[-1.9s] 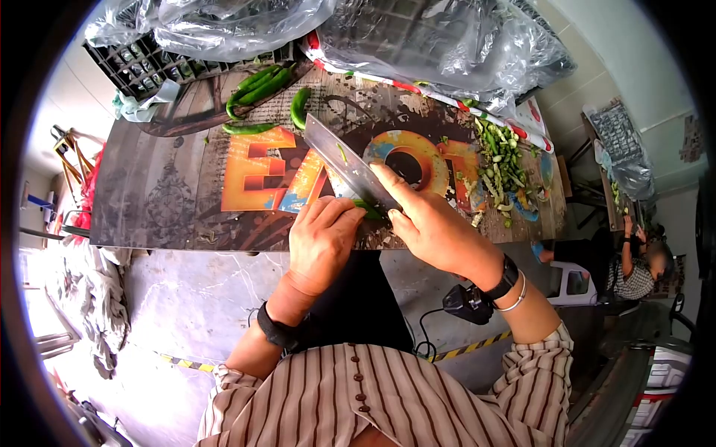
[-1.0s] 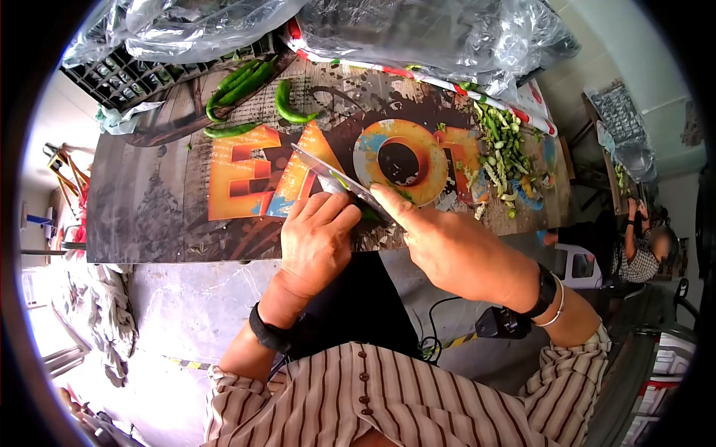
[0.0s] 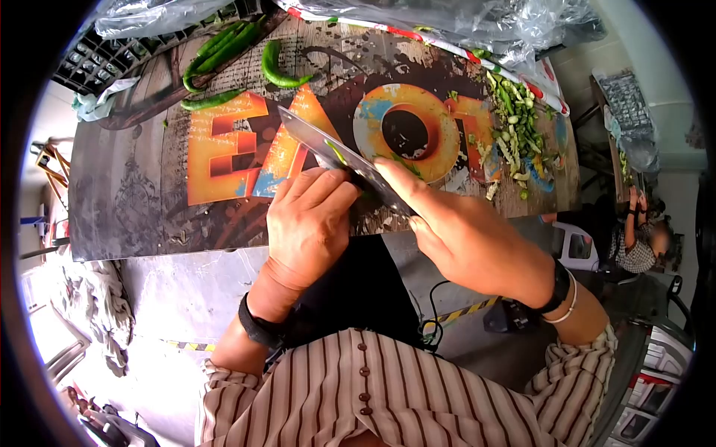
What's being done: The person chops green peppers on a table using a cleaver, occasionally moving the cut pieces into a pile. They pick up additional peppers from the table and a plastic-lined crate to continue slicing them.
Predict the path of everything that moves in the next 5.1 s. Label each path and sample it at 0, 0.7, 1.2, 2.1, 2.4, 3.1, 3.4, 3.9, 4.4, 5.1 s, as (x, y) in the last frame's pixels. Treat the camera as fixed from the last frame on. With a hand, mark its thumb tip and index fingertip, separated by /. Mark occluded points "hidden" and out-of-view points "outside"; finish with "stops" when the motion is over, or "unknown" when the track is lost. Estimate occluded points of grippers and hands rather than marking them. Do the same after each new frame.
steel cleaver with dark red handle: (345, 160) (342, 166) (330, 153) (445, 103) (457, 125) (373, 169) (358, 162) (350, 143) (374, 167) (379, 182)
sliced green pepper: (360, 191) (358, 193) (352, 187) (353, 194) (382, 207) stops
left hand: (345, 196)/(355, 190) (340, 196)/(350, 191) (339, 194)/(349, 190) (338, 192)/(345, 190) (367, 204)/(375, 197) stops
right hand: (420, 229)/(387, 152) (418, 231)/(385, 157) (393, 213)/(366, 136) (474, 176)/(484, 101) (483, 197)/(487, 132) (435, 248)/(423, 178) (431, 248)/(411, 177) (406, 211)/(389, 130) (422, 237)/(418, 163) (437, 248)/(427, 175)

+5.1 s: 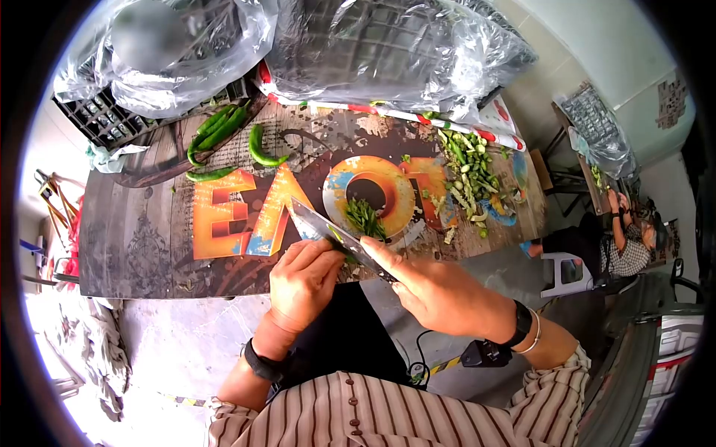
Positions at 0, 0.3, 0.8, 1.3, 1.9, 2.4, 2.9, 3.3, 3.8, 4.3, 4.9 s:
steel cleaver with dark red handle: (339, 237) (336, 234) (315, 201) (294, 210) (315, 228) (295, 201) (300, 227) (313, 194) (432, 247) (377, 248) (527, 43)
sliced green pepper: (348, 257) (346, 259) (338, 252) (336, 252) (336, 258) (330, 248) (325, 237) (321, 228) (354, 223) (358, 219) outside
left hand: (335, 259)/(340, 252) (334, 260)/(339, 252) (333, 263)/(337, 256) (329, 261)/(333, 256) (327, 264)/(330, 257) (327, 263)/(329, 259) (325, 266)/(329, 259) (327, 263)/(329, 256) (323, 252)/(312, 200) (347, 233)/(346, 195) outside
right hand: (395, 286)/(373, 227) (391, 284)/(364, 226) (369, 250)/(346, 186) (356, 266)/(326, 205) (373, 275)/(343, 215) (344, 245)/(321, 181) (362, 269)/(327, 212) (362, 239)/(343, 181) (443, 283)/(453, 242) (393, 282)/(399, 236) (543, 74)/(543, 32)

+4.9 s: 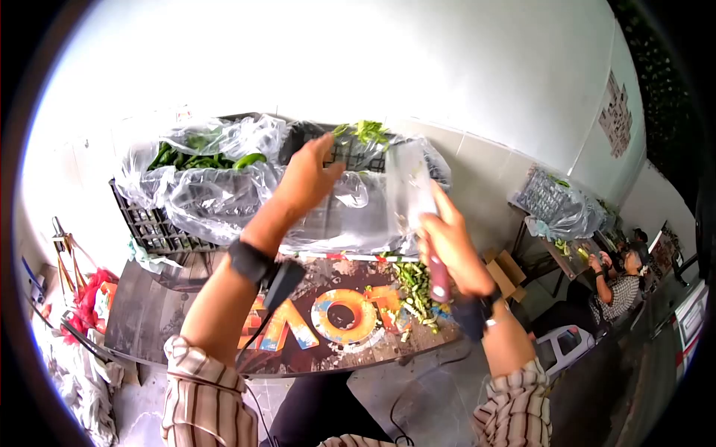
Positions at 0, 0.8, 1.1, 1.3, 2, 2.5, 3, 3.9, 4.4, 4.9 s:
steel cleaver with dark red handle: (412, 196) (380, 317) (380, 322) (378, 320) (379, 318) (379, 318) (362, 311) (323, 305) (338, 316) (346, 324)
long green pepper: (243, 265) (243, 265) (243, 265) (243, 265) (251, 258) (300, 306) (338, 324) stops
left hand: (340, 160)/(334, 135) (189, 161)/(190, 147) (190, 172)/(193, 167) (202, 152)/(204, 138) (247, 271)/(244, 257) (295, 318)/(302, 292) (332, 339)/(337, 326) stops
right hand: (420, 214)/(427, 179) (391, 341)/(400, 311) (390, 343)/(399, 316) (390, 344)/(399, 319) (390, 341)/(400, 318) (390, 341)/(399, 318) (382, 342)/(378, 305) (364, 337)/(342, 303) (378, 348)/(354, 314) (384, 355)/(361, 316)

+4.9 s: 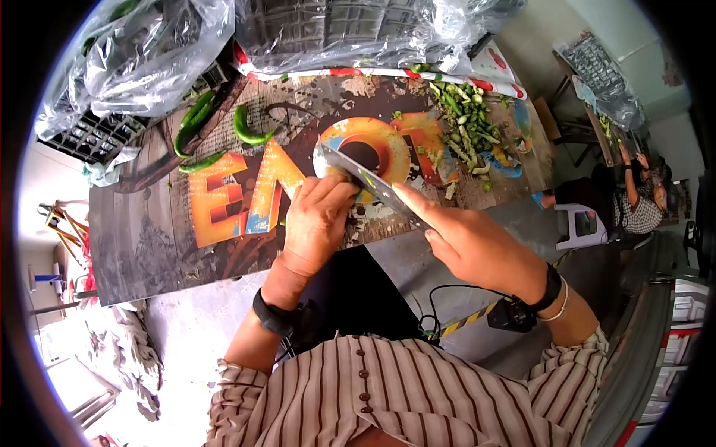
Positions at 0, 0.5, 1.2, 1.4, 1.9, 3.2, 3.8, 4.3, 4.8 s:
steel cleaver with dark red handle: (371, 184) (364, 173) (389, 192) (468, 139) (403, 156) (341, 162) (343, 164) (339, 162) (337, 162)
long green pepper: (355, 187) (352, 184) (353, 191) (354, 191) (321, 188) (317, 180) (316, 180) stops
left hand: (350, 197)/(354, 188) (346, 190)/(349, 179) (350, 194)/(353, 184) (346, 195)/(354, 185) (338, 206)/(347, 193) (337, 202)/(338, 191) (335, 203)/(336, 194) stops
right hand: (430, 234)/(397, 173) (423, 223)/(394, 160) (436, 236)/(417, 174) (486, 189)/(492, 135) (437, 223)/(453, 224) (391, 211)/(401, 206) (387, 214)/(398, 207) (382, 209)/(393, 202) (379, 208)/(391, 202)

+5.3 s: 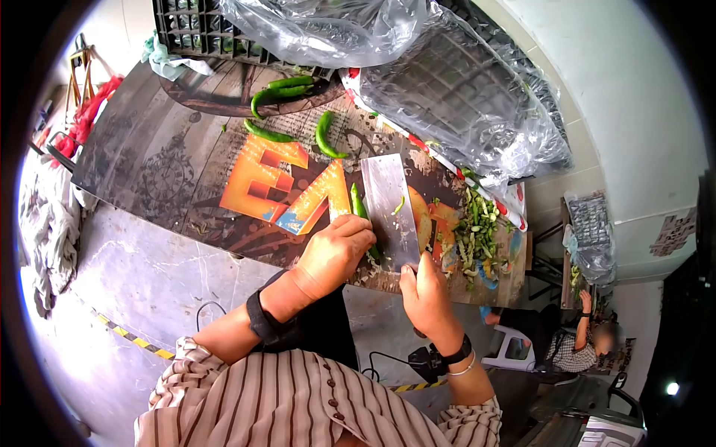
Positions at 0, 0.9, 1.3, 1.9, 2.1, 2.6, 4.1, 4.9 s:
steel cleaver with dark red handle: (390, 215) (386, 209) (384, 206) (384, 213) (384, 219) (379, 217) (406, 282) (408, 278)
long green pepper: (362, 216) (362, 214) (362, 214) (362, 213) (362, 216) (358, 213) (367, 221) (369, 231)
right hand: (401, 266)/(411, 265) (396, 261)/(408, 258) (396, 257)/(407, 253) (400, 263)/(410, 261) (402, 273)/(413, 269) (399, 266)/(410, 262) (421, 327)/(432, 326) (417, 322)/(429, 323)

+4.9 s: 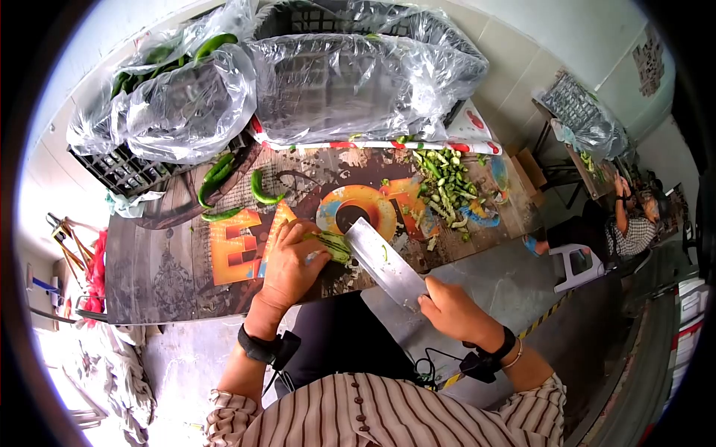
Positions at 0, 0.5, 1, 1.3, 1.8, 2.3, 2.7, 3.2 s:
steel cleaver with dark red handle: (387, 264) (390, 257) (370, 197) (343, 208) (375, 194) (377, 209) (360, 215) (356, 217)
long green pepper: (329, 244) (336, 252) (351, 262) (343, 267) (356, 257) (349, 255) (344, 268) (344, 267)
left hand: (323, 254)/(320, 246) (331, 259)/(322, 251) (346, 265)/(333, 253) (346, 268)/(334, 255) (349, 268)/(336, 261) (348, 266)/(337, 259) (349, 273)/(341, 258) (349, 273)/(340, 261)
right hand: (417, 298)/(431, 293) (416, 294)/(431, 291) (377, 253)/(386, 251) (355, 259)/(369, 255) (382, 239)/(392, 234) (380, 263)/(388, 262) (367, 269)/(376, 264) (363, 271)/(375, 265)

